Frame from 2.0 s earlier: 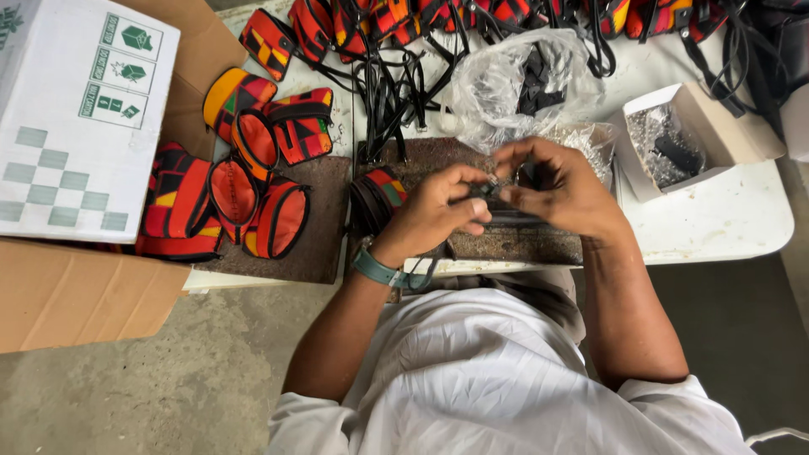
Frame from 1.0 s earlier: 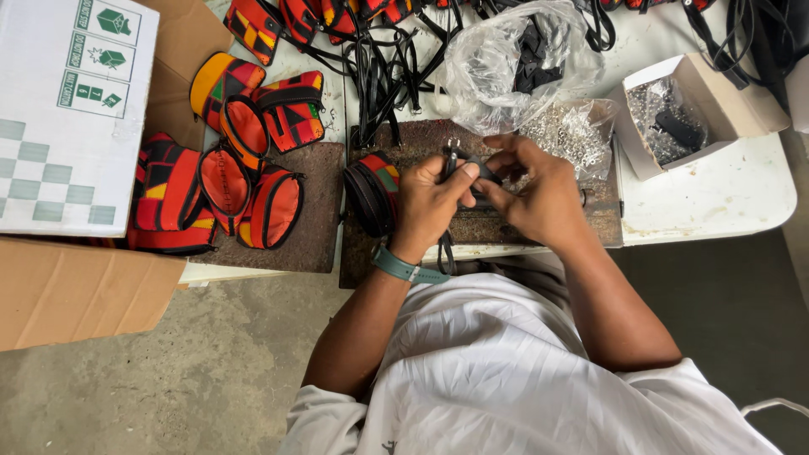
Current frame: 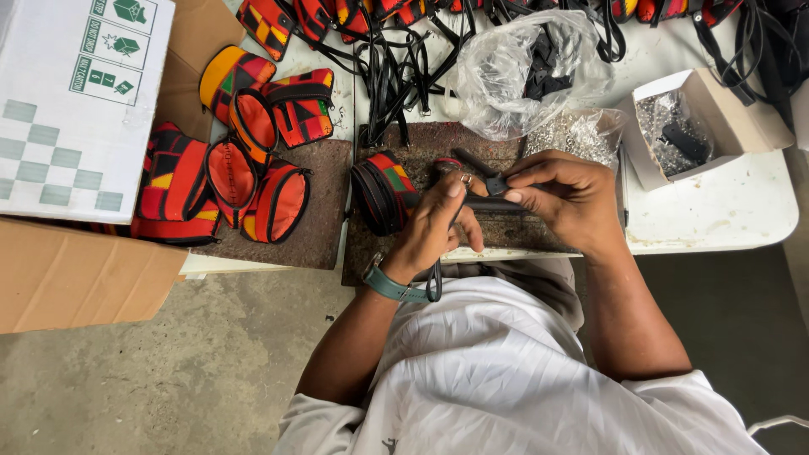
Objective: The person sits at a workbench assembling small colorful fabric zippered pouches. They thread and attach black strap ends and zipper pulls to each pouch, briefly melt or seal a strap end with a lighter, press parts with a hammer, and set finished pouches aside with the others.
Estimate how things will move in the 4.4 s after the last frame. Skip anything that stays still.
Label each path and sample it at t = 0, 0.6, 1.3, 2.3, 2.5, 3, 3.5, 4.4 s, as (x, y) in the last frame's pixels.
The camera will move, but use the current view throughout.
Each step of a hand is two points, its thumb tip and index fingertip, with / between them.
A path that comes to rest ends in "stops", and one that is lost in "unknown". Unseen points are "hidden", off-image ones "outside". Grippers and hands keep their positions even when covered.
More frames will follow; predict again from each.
black wrist strap with metal ring: (439, 253) (445, 258) (470, 248) (465, 223) (463, 221) (464, 229) (448, 220) (452, 227)
small black leather tab: (498, 186) (490, 202) (490, 245) (509, 216) (509, 215) (510, 221) (493, 217) (489, 199)
left hand: (455, 186)/(477, 200) (466, 208)/(474, 196) (477, 261)/(470, 242) (485, 231)/(478, 203) (482, 229)/(480, 196) (478, 238)/(481, 217) (476, 226)/(473, 204) (469, 218)/(468, 191)
right hand: (508, 194)/(511, 183) (497, 213)/(505, 205) (489, 251)/(513, 248) (502, 222)/(547, 209) (503, 227)/(545, 204) (506, 231)/(545, 208) (487, 221)/(511, 217) (499, 205)/(508, 189)

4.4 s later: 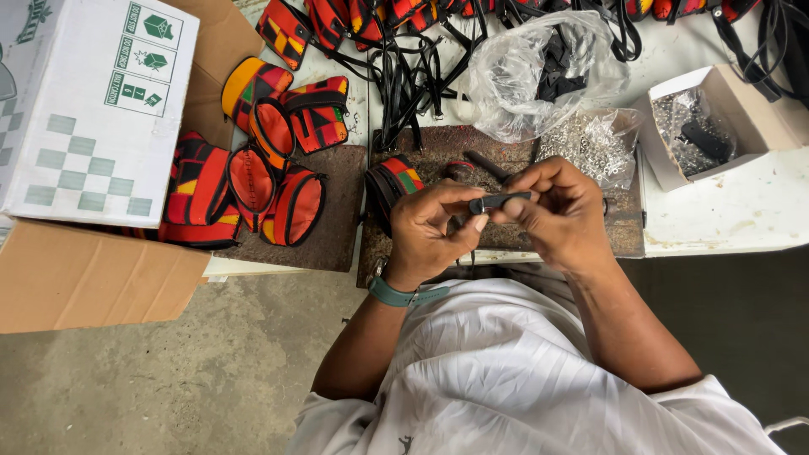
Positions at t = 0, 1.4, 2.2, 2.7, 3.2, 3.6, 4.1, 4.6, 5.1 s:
colorful patterned zippered pouch: (393, 188) (405, 195) (446, 176) (450, 178) (444, 154) (454, 142) (453, 135) (473, 139) (479, 138)
black wrist strap with metal ring: (465, 227) (475, 240) (488, 255) (480, 263) (466, 233) (467, 226) (466, 228) (496, 230) (509, 231)
small black leather tab: (502, 200) (536, 158) (461, 208) (454, 214) (444, 190) (453, 173) (449, 176) (473, 174) (494, 181)
left hand: (482, 218)/(480, 192) (407, 220)/(381, 212) (447, 200)/(458, 203) (450, 213)/(446, 214) (436, 178)/(443, 170) (447, 157)/(460, 141) (442, 161)/(454, 142) (465, 163)/(474, 149) (486, 172)/(495, 162)
right hand: (512, 205)/(521, 189) (535, 170)/(537, 154) (471, 212)/(484, 210) (488, 224)/(487, 218) (681, 136)/(692, 128) (695, 124)/(704, 120) (702, 117)/(706, 111) (603, 134)/(608, 130) (514, 185)/(521, 170)

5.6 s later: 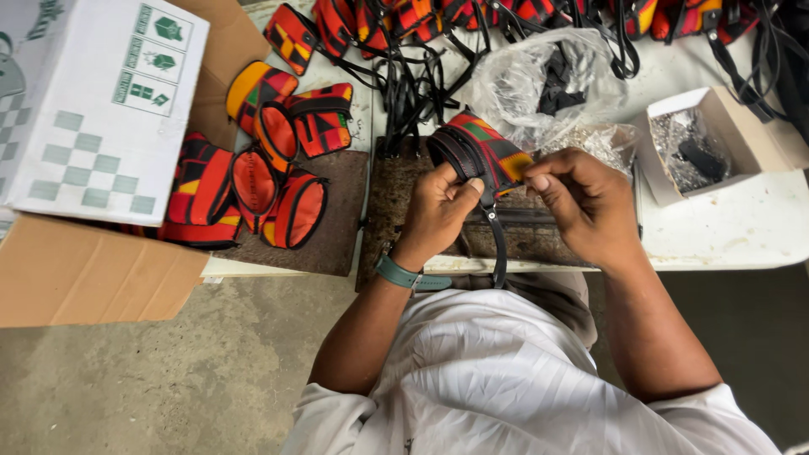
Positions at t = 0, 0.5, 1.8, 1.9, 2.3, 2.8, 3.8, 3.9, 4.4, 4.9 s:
colorful patterned zippered pouch: (479, 153) (479, 177) (468, 165) (465, 166) (459, 168) (475, 158) (498, 202) (497, 198) (495, 177) (471, 188)
black wrist strap with metal ring: (499, 248) (500, 258) (497, 252) (501, 250) (497, 252) (499, 257) (477, 254) (480, 250) (502, 134) (499, 79)
small black leather tab: (487, 198) (484, 211) (480, 205) (483, 206) (485, 210) hidden hidden hidden (484, 163) (473, 173)
left hand: (481, 184)/(489, 175) (478, 198)/(483, 190) (473, 198)/(469, 202) (470, 197)/(467, 206) (476, 205)/(470, 215) (485, 216)/(475, 216) (480, 269)/(471, 252) (475, 250)/(480, 236) (480, 177)/(482, 174) (461, 186)/(468, 181)
right hand: (535, 179)/(533, 175) (522, 201)/(525, 188) (491, 207)/(516, 183) (494, 204)/(524, 179) (494, 211)/(528, 184) (495, 221)/(503, 178) (488, 260)/(491, 251) (495, 253)/(498, 245) (608, 142)/(619, 124) (494, 176)/(488, 161)

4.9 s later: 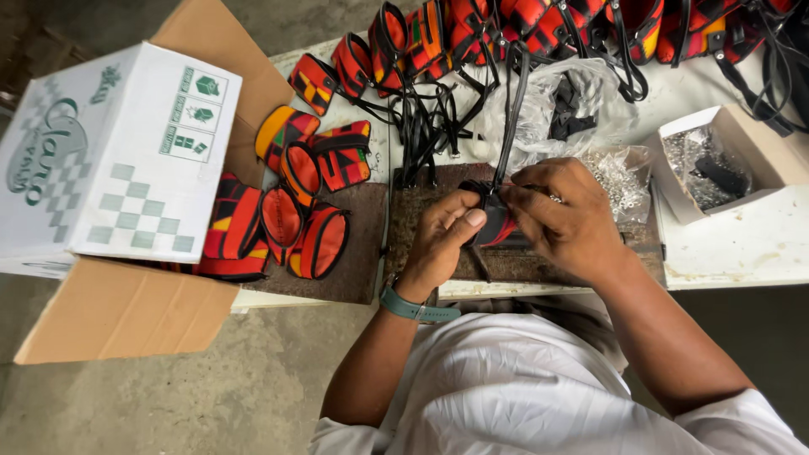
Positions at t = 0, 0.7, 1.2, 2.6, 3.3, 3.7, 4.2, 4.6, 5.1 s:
colorful patterned zippered pouch: (490, 217) (495, 223) (549, 203) (491, 226) (500, 209) (497, 221) (496, 201) (500, 208) (494, 212)
black wrist strap with metal ring: (512, 114) (523, 120) (569, 95) (473, 134) (463, 117) (475, 119) (468, 125) (470, 131) (489, 120)
small black leather tab: (492, 202) (493, 205) hidden (472, 202) (481, 195) (486, 199) (504, 200) (510, 209) (518, 217)
left hand: (480, 216)/(488, 210) (492, 219)/(491, 217) (564, 167)/(540, 173) (470, 209)/(473, 213) (479, 209)/(481, 204) (483, 213)/(482, 208) (502, 219)/(497, 210) (507, 227)/(498, 220) (514, 238)/(506, 224)
right hand: (512, 205)/(506, 191) (513, 241)/(511, 223) (565, 210)/(572, 196) (729, 154)/(728, 150) (566, 204)/(566, 199) (517, 227)/(526, 221) (514, 215)/(549, 192) (521, 225)/(527, 220) (521, 231)/(540, 203)

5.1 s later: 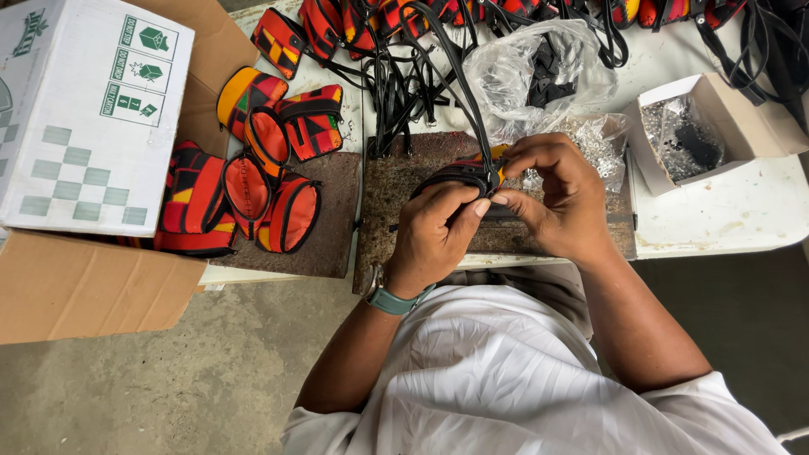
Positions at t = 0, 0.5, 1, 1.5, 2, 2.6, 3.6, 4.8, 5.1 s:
colorful patterned zippered pouch: (465, 178) (478, 196) (481, 215) (475, 217) (460, 284) (464, 282) (390, 305) (403, 313) (403, 317)
black wrist strap with metal ring: (460, 78) (534, 111) (488, 93) (483, 93) (510, 157) (541, 235) (455, 259) (448, 269) (459, 266)
small black leather tab: (489, 183) (483, 193) (478, 185) (481, 186) (464, 239) (484, 250) (400, 283) hidden hidden
short metal punch rod: hidden (469, 173) (469, 173) (469, 173) (469, 173) hidden (361, 277) (387, 291) (389, 296)
metal-handled hammer: (506, 212) (506, 212) (506, 212) (506, 212) (506, 212) (506, 212) (506, 212) (443, 182) (664, 38)
left hand: (485, 204)/(478, 190) (473, 211)/(467, 210) (460, 192)/(451, 176) (381, 166)/(381, 177) (445, 250)/(460, 237) (493, 174)/(494, 175) (382, 280)/(378, 272) (396, 294)/(393, 279) (398, 295)/(394, 281)
right hand: (493, 198)/(512, 168) (482, 202)/(504, 166) (481, 207)/(493, 157) (488, 207)/(499, 157) (492, 306)/(488, 253) (487, 309)/(504, 278) (421, 318)/(414, 301) (458, 212)/(443, 192) (613, 81)/(609, 67)

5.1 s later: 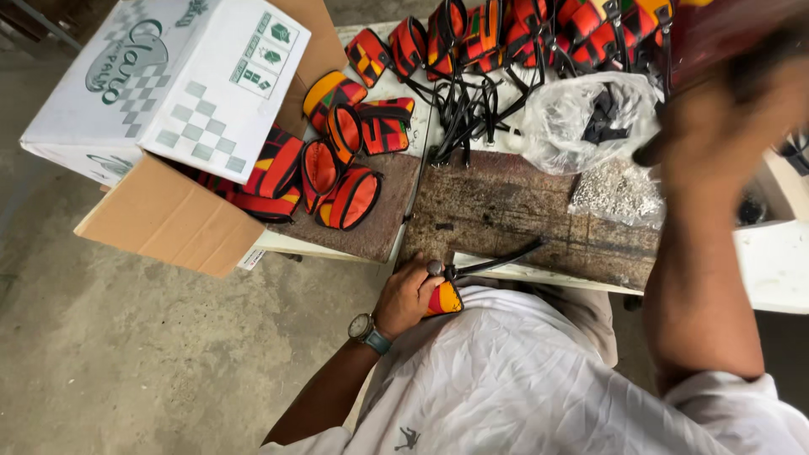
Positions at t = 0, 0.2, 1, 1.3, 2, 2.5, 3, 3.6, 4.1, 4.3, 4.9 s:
colorful patterned zippered pouch: (441, 296) (442, 296) (436, 291) (433, 289) (425, 288) (416, 292) (411, 289) (417, 287) (424, 288) stops
black wrist strap with metal ring: (501, 259) (500, 258) (505, 252) (481, 254) (408, 241) (373, 231) (361, 268) stops
short metal punch rod: (436, 268) (436, 267) (422, 254) (421, 259) (422, 270) (402, 260) (320, 255) (394, 262) (412, 257) (418, 252) (424, 259)
metal-handled hammer: (720, 76) (563, 159) (565, 202) (565, 202) (565, 202) (565, 202) (565, 202) (565, 202) (565, 202) (565, 202) (547, 185)
left hand: (440, 274)/(439, 262) (440, 277)/(438, 266) (432, 264)/(430, 261) (432, 272)/(430, 263) (434, 283)/(434, 273) (414, 271)/(411, 264) (333, 261)/(322, 250) (408, 267)/(410, 265) (422, 268)/(420, 259) (428, 266)/(426, 257) (429, 272)/(434, 265)
right hand: (673, 101)/(671, 90) (562, 158)/(548, 142) (564, 374)/(538, 344) (506, 254)/(492, 227) (450, 306)/(438, 275) (440, 319)/(439, 286) (439, 306)/(425, 290) (433, 305)/(424, 288) (437, 308)/(434, 292) (436, 309)/(433, 291) (558, 197)/(571, 190)

